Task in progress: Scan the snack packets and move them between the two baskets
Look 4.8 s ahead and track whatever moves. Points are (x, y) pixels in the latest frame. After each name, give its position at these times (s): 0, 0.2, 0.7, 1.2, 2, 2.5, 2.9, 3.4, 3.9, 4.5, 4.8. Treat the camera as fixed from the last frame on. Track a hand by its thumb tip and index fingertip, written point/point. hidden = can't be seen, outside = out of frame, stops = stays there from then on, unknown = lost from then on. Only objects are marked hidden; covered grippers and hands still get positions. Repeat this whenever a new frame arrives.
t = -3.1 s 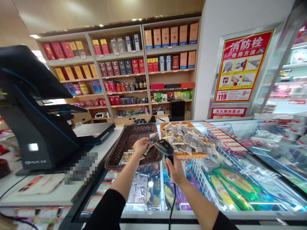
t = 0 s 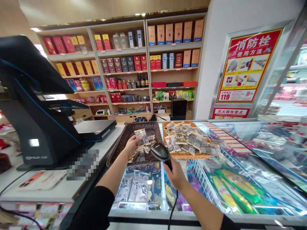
black handheld barcode scanner: (163, 155) (160, 155) (174, 146) (199, 142) (167, 154) (163, 157) (169, 153) (166, 155) (210, 150) (178, 150) (171, 151)
small clear snack packet: (141, 135) (140, 135) (143, 132) (177, 124) hidden hidden hidden hidden hidden hidden hidden
small clear snack packet: hidden hidden hidden hidden (140, 148) (142, 140) (148, 142) (149, 143) (179, 129) hidden hidden
left hand: (144, 138)/(142, 135) (144, 138)/(142, 136) (145, 136)/(143, 134) (182, 130)/(176, 126) (141, 151)/(138, 147) (146, 141)/(145, 138) (150, 146)/(149, 141) (152, 148)/(152, 142) (177, 139)/(188, 135) (143, 143)/(147, 138) (143, 147)/(144, 135)
right hand: (164, 163)/(163, 160) (163, 164)/(162, 163) (174, 155)/(173, 158) (199, 146)/(196, 149) (168, 160)/(168, 163) (166, 167)/(166, 168) (170, 160)/(170, 164) (168, 162)/(168, 164) (212, 152)/(207, 155) (179, 152)/(178, 156) (172, 155)/(170, 157)

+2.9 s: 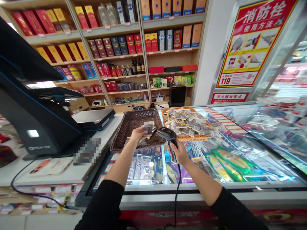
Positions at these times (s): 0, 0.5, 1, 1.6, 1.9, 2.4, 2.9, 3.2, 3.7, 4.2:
black handheld barcode scanner: (169, 137) (166, 139) (208, 132) (178, 134) (171, 135) (171, 136) (170, 136) (170, 136) (168, 136) (165, 138)
small clear snack packet: (148, 128) (149, 129) (178, 114) hidden hidden hidden hidden hidden hidden hidden
left hand: (150, 132)/(148, 127) (152, 134)/(152, 128) (176, 124)/(188, 120) (143, 130)/(147, 125) (143, 133)/(143, 123) (144, 132)/(145, 130) (147, 130)/(146, 129) (148, 133)/(141, 131) (149, 126)/(147, 123) (143, 120)/(142, 120)
right hand: (170, 143)/(170, 146) (168, 144)/(168, 147) (211, 133)/(206, 137) (179, 135)/(177, 139) (172, 138)/(170, 141) (172, 138)/(171, 141) (171, 139)/(171, 142) (171, 139)/(170, 142) (169, 141)/(169, 144) (166, 146)/(166, 147)

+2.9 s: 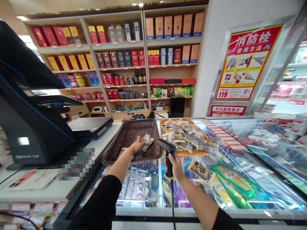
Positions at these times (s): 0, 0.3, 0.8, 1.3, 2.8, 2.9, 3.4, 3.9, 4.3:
black handheld barcode scanner: (168, 151) (168, 151) (166, 151) (162, 152) (167, 153) (167, 154) (157, 154) (152, 157) (165, 156)
small clear snack packet: hidden hidden hidden hidden (143, 147) (143, 146) (140, 141) (136, 138) (136, 134)
left hand: (144, 142)/(144, 140) (145, 145)/(139, 142) (146, 138)/(144, 135) (140, 132)/(139, 131) (141, 149)/(140, 144) unknown
right hand: (169, 154)/(168, 157) (169, 154)/(168, 157) (166, 156)/(166, 160) (162, 161)/(163, 162) (168, 155)/(168, 160) (168, 156)/(168, 160) (156, 161)/(158, 164) (151, 165)/(153, 168) (165, 159)/(166, 163)

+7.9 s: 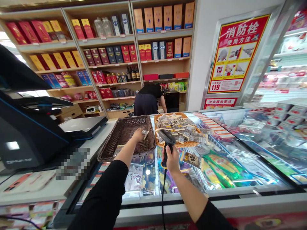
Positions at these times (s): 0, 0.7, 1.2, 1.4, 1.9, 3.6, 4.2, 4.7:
black handheld barcode scanner: (167, 141) (156, 145) (155, 148) (155, 149) (167, 144) (162, 145) (155, 147) (154, 148)
small clear snack packet: (145, 133) (141, 134) (135, 135) (134, 136) (144, 129) hidden hidden hidden
small clear snack packet: (118, 150) (118, 150) (118, 150) (118, 150) (118, 150) (125, 146) (138, 133) (138, 133)
left hand: (146, 135)/(146, 130) (143, 133)/(140, 134) (140, 135)/(135, 135) (139, 136)/(135, 136) (147, 127)/(143, 126) (133, 141)/(129, 140) (136, 130)/(137, 131) (136, 130)/(137, 131)
right hand: (167, 145)/(166, 150) (157, 153)/(157, 154) (156, 155)/(156, 157) (155, 156)/(156, 158) (167, 147)/(167, 151) (162, 150)/(162, 153) (156, 156)/(155, 153) (156, 156)/(155, 158)

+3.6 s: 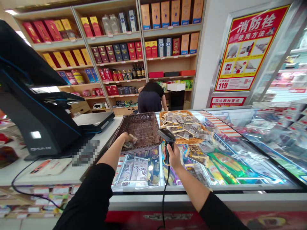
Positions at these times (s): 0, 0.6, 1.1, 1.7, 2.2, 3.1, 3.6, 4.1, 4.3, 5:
black handheld barcode scanner: (168, 139) (160, 142) (160, 142) (190, 133) (189, 134) (221, 152) (187, 148) (162, 144) (164, 143) (230, 157)
small clear snack packet: (131, 140) (144, 128) (144, 128) (168, 112) (179, 115) hidden hidden hidden hidden hidden
small clear snack packet: (198, 172) (198, 172) (198, 172) hidden hidden hidden (162, 134) (143, 133) (144, 133) (139, 141)
left hand: (139, 136)/(136, 135) (142, 126)/(143, 126) (143, 126)/(143, 126) (167, 110)/(165, 109) (175, 113)/(174, 109) unknown
right hand: (167, 144)/(167, 147) (161, 150)/(161, 147) (162, 150)/(161, 151) (192, 136)/(186, 138) (191, 136)/(187, 138) (224, 154)/(220, 157) (188, 153)/(187, 156) (164, 152)/(164, 154) (165, 151)/(166, 154) (236, 160)/(226, 160)

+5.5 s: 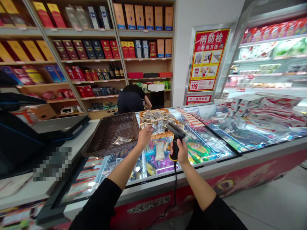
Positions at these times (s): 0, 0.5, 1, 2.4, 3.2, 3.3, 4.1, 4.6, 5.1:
black handheld barcode scanner: (176, 136) (138, 139) (157, 138) (136, 140) (165, 135) (169, 136) (143, 133) (140, 136) (156, 128)
small clear snack packet: (154, 128) (125, 129) (128, 129) (121, 132) (134, 122) (143, 118) hidden hidden hidden
left hand: (153, 130)/(155, 127) (123, 132)/(124, 132) (130, 131)/(131, 123) (121, 129)/(119, 129) (136, 121)/(135, 120) (145, 118)/(144, 120) (124, 132)/(121, 132) (125, 130)/(124, 128) (132, 130)/(133, 125)
right hand: (177, 139)/(175, 142) (138, 146)/(139, 148) (157, 140)/(157, 143) (137, 147)/(138, 149) (167, 136)/(164, 141) (171, 137)/(168, 141) (144, 136)/(144, 139) (141, 139)/(142, 143) (156, 130)/(155, 132)

